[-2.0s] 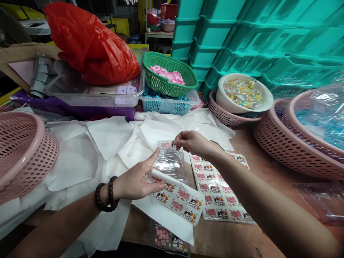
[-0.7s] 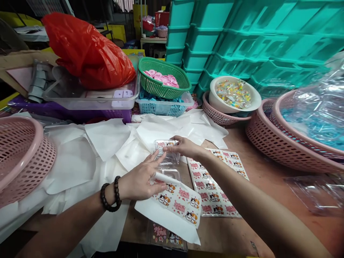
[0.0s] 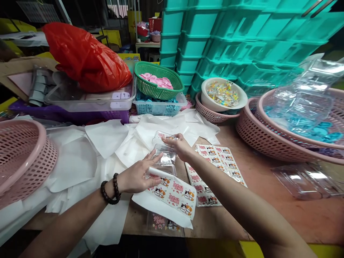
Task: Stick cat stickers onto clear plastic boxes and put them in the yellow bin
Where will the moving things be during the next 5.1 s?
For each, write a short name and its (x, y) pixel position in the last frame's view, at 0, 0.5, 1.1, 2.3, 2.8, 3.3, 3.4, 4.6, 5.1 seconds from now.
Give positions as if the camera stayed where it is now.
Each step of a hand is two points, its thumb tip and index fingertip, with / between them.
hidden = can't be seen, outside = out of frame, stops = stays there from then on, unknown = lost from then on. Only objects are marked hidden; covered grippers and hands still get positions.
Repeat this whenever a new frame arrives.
partly used cat sticker sheet: (169, 196) (166, 179) (160, 200) (155, 186) (155, 187) (156, 186) (153, 187) outside (165, 253)
cat sticker: hidden hidden hidden hidden hidden hidden hidden (166, 242) (158, 230)
left hand: (160, 181)/(165, 156) (157, 171)/(157, 155) (163, 201)/(146, 202) (157, 174)/(154, 176) (159, 174)/(156, 174) (158, 173)/(153, 175) (155, 177)/(150, 179) (167, 224)/(160, 237) (167, 237)/(163, 234)
right hand: (159, 140)/(169, 137) (172, 173)/(174, 158) (179, 193)/(179, 188) (163, 143)/(170, 146) (167, 144)/(170, 145) (169, 145)/(173, 138) (173, 143)/(179, 145) (181, 228)/(176, 226) (177, 251)/outside

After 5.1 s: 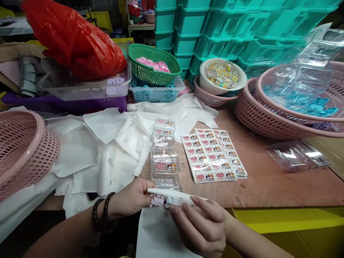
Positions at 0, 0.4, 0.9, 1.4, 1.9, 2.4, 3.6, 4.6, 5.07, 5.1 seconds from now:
partly used cat sticker sheet: (168, 217) (170, 210) (168, 204) (167, 202) (167, 201) (171, 206) (174, 181) (168, 180) (163, 213) (164, 208)
row of nested clear plastic boxes: (164, 156) (164, 156) (164, 156) (164, 156) (164, 156) (164, 156) (169, 138) (169, 141) stops
cat sticker: (161, 202) (162, 177) (162, 150) (162, 151) (162, 152) (165, 154) hidden hidden hidden hidden
left hand: (169, 203)/(165, 204) (163, 194)/(157, 205) (160, 188)/(156, 194) (160, 188)/(157, 194) (161, 182)/(159, 187) (165, 186)/(160, 190) (170, 163)/(171, 156) (160, 156)/(165, 150) (165, 183)/(158, 182) (166, 183)/(158, 183)

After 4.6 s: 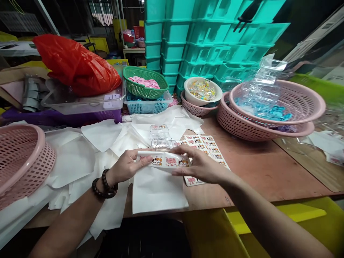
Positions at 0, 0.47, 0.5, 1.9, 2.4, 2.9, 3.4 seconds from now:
partly used cat sticker sheet: (160, 181) (156, 210) (158, 206) (163, 190) (165, 191) (165, 190) (168, 191)
left hand: (153, 159)/(157, 155) (158, 183)/(152, 183) (158, 183)/(152, 184) (164, 173)/(159, 171) (164, 174)/(159, 173) (164, 175)/(159, 174) (166, 173)/(159, 172)
right hand: (177, 164)/(175, 153) (168, 184)/(171, 181) (168, 183)/(172, 181) (169, 140)/(176, 143) (168, 142)/(174, 143) (167, 142)/(174, 143) (167, 145)/(172, 145)

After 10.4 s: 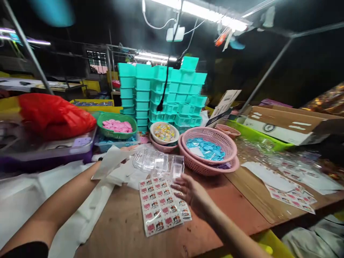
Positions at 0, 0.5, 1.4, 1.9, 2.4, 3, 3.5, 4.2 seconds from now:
partly used cat sticker sheet: (154, 166) (112, 172) (85, 243) outside hidden hidden hidden hidden
stack of nested clear plastic boxes: (159, 162) (124, 212) (109, 197) stops
cat sticker: hidden hidden (105, 212) (99, 219) (116, 228) (123, 179) stops
right hand: (180, 173)/(179, 178) (106, 252)/outside (100, 235)/(114, 203) (98, 222)/(99, 221) (121, 227)/(120, 228) (123, 176)/(130, 178) (124, 176)/(129, 178) (120, 176)/(129, 178)

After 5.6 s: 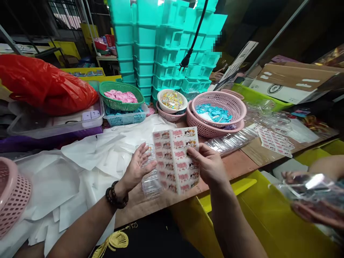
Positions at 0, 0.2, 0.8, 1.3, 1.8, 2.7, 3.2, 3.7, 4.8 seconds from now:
full cat sticker sheet: (177, 160) (153, 181) (125, 193) (126, 194) (125, 199) (123, 199) (116, 206) (118, 211) (117, 211)
cat sticker: hidden hidden hidden hidden hidden (138, 178) (147, 164) stops
left hand: (155, 161)/(148, 145) (150, 162)/(151, 157) (135, 171)/(135, 170) (137, 172)/(137, 173) (134, 174)/(133, 175) (129, 177)/(133, 168) (129, 165)/(136, 166) (133, 170)/(138, 167) (133, 170)/(139, 165)
right hand: (185, 148)/(187, 154) (169, 161)/(170, 160) (140, 170)/(144, 172) (141, 171)/(144, 174) (140, 177)/(137, 174) (149, 183)/(142, 179) (150, 160)/(154, 162) stops

